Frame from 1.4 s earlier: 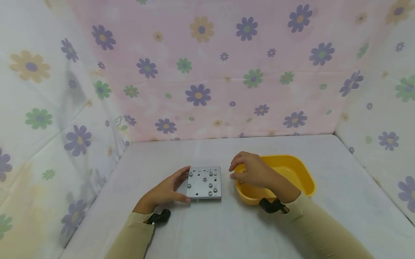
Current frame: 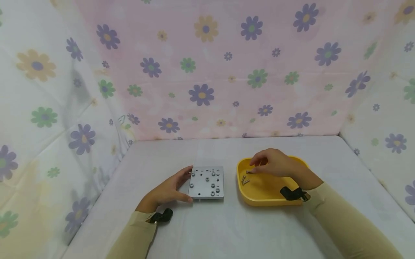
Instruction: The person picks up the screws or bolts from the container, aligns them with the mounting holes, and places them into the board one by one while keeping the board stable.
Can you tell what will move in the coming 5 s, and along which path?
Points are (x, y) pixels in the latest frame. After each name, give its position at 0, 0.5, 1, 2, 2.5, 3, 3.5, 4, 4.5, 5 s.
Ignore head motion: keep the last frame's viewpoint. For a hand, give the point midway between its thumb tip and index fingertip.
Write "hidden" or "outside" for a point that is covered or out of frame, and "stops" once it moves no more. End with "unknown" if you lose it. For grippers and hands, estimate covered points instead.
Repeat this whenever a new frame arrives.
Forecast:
long thin silver screw: (250, 173) (250, 173) (250, 173) (252, 174) (252, 174) (253, 176) (253, 176) (253, 173) (251, 168) (246, 164)
right hand: (247, 168) (251, 168) (253, 171) (251, 175) (252, 175) (253, 176) (252, 174) (252, 171) (249, 167) (244, 162)

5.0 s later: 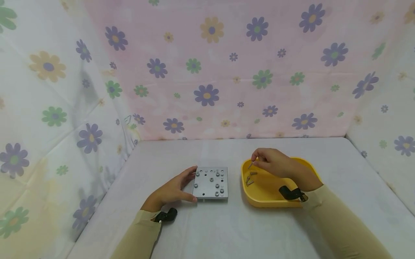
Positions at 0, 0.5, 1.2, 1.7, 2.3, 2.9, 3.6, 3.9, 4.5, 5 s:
long thin silver screw: (251, 165) (246, 162) (239, 163) (230, 163) (222, 169) (213, 182) (205, 190) (204, 191) stops
right hand: (248, 163) (245, 159) (238, 160) (228, 160) (218, 166) (209, 179) (201, 188) stops

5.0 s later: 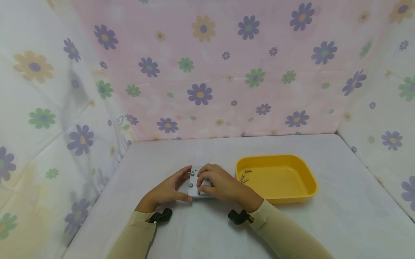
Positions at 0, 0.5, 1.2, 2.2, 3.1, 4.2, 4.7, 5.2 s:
right hand: (194, 189) (195, 191) (195, 194) (195, 195) (198, 192) (214, 179) (223, 176) (230, 173)

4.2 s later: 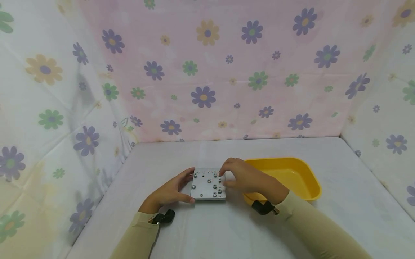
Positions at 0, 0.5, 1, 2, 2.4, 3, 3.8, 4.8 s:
right hand: (217, 181) (225, 178) (233, 175) (242, 173) (245, 173) (247, 179) (243, 183) (246, 183)

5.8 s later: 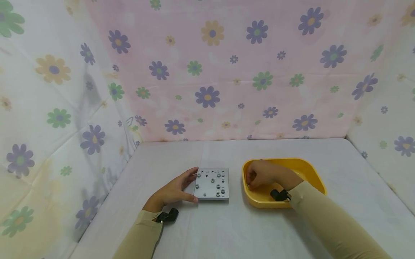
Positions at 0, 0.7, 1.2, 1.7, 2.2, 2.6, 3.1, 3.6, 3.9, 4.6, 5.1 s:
small silver screw: (250, 186) (248, 183) (248, 180) (249, 175) (248, 171) (243, 168) (235, 167) (229, 171) (226, 172) (222, 178) (223, 179)
right hand: (246, 186) (244, 184) (245, 181) (245, 175) (244, 172) (239, 169) (231, 168) (225, 172) (222, 174) (217, 179) (218, 180)

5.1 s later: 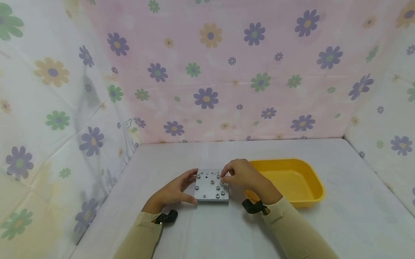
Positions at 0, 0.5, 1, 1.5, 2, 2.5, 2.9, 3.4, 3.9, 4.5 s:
right hand: (217, 180) (219, 182) (220, 182) (219, 181) (220, 176) (224, 173) (230, 173) (237, 173) (244, 172) (249, 174)

